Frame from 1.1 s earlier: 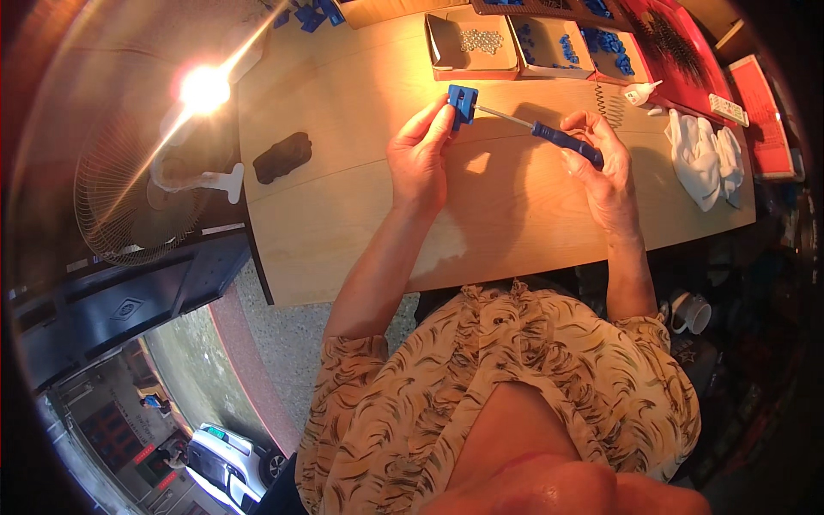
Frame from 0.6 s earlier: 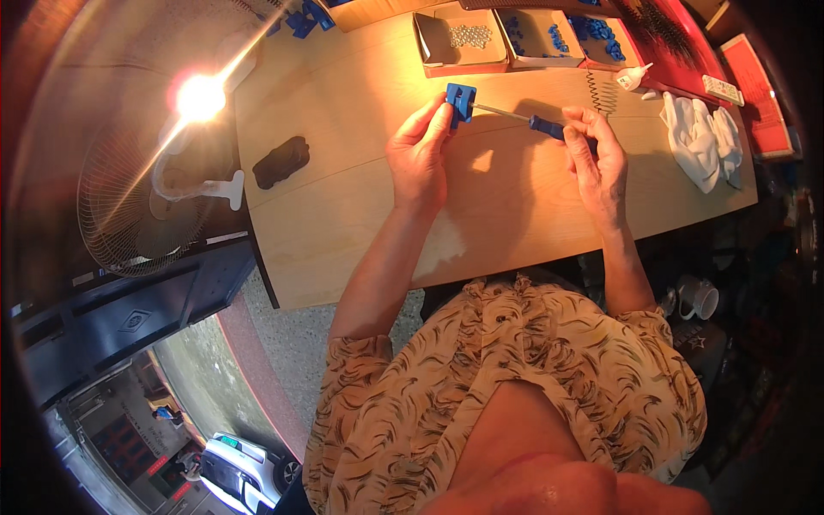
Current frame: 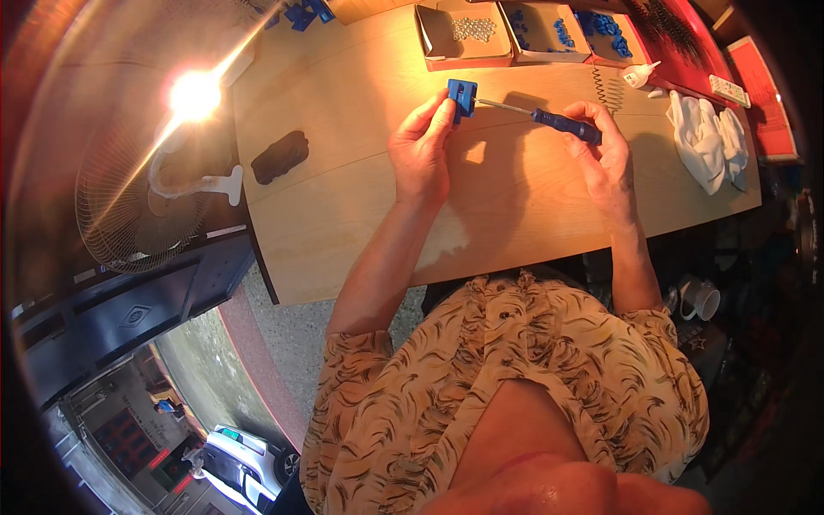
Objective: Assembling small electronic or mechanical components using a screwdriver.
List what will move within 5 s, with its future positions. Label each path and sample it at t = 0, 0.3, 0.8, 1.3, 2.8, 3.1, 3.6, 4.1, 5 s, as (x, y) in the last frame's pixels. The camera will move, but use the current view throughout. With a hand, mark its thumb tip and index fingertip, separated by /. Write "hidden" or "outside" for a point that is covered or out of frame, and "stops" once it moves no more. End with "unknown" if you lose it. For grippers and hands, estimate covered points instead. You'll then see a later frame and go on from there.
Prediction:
blue plastic block component: (461, 99) (457, 98) (463, 98) (468, 103) (477, 127) stops
blue-handled screwdriver: (542, 116) (535, 121) (544, 111) (545, 120) (549, 129) stops
left hand: (445, 105)/(446, 89) (442, 105)/(442, 88) (446, 105)/(446, 89) (454, 109)/(454, 93) (463, 130)/(463, 122) stops
right hand: (567, 129)/(567, 112) (565, 133)/(559, 132) (574, 119)/(569, 110) (575, 121)/(568, 118) (571, 137)/(574, 126) (571, 139)/(575, 131) stops

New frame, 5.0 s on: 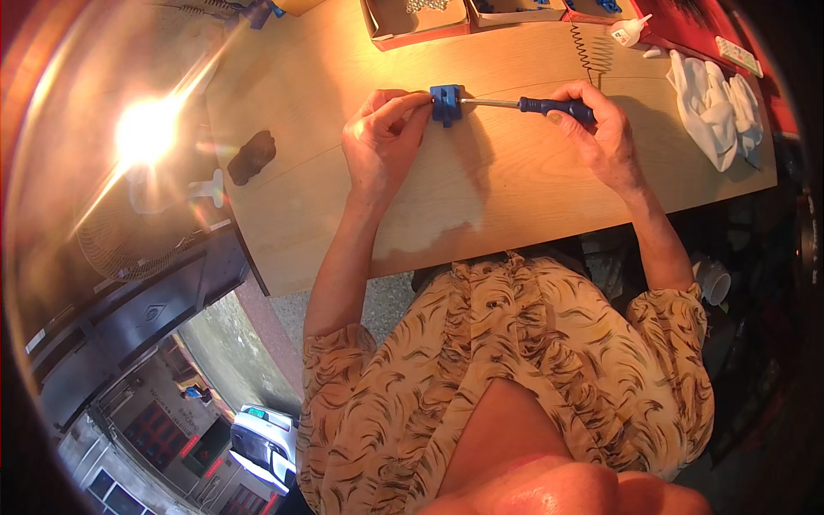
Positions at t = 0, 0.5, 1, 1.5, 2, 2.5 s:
left hand: (429, 110)/(429, 99) (429, 109)/(429, 98) (428, 105)/(428, 95) (430, 102)/(431, 93) (433, 105)/(433, 100) (453, 114)/(438, 100)
right hand: (556, 112)/(560, 104) (557, 112)/(561, 105) (561, 110)/(560, 96) (565, 97)/(568, 116) (558, 119)/(561, 109) (555, 130)/(560, 117)

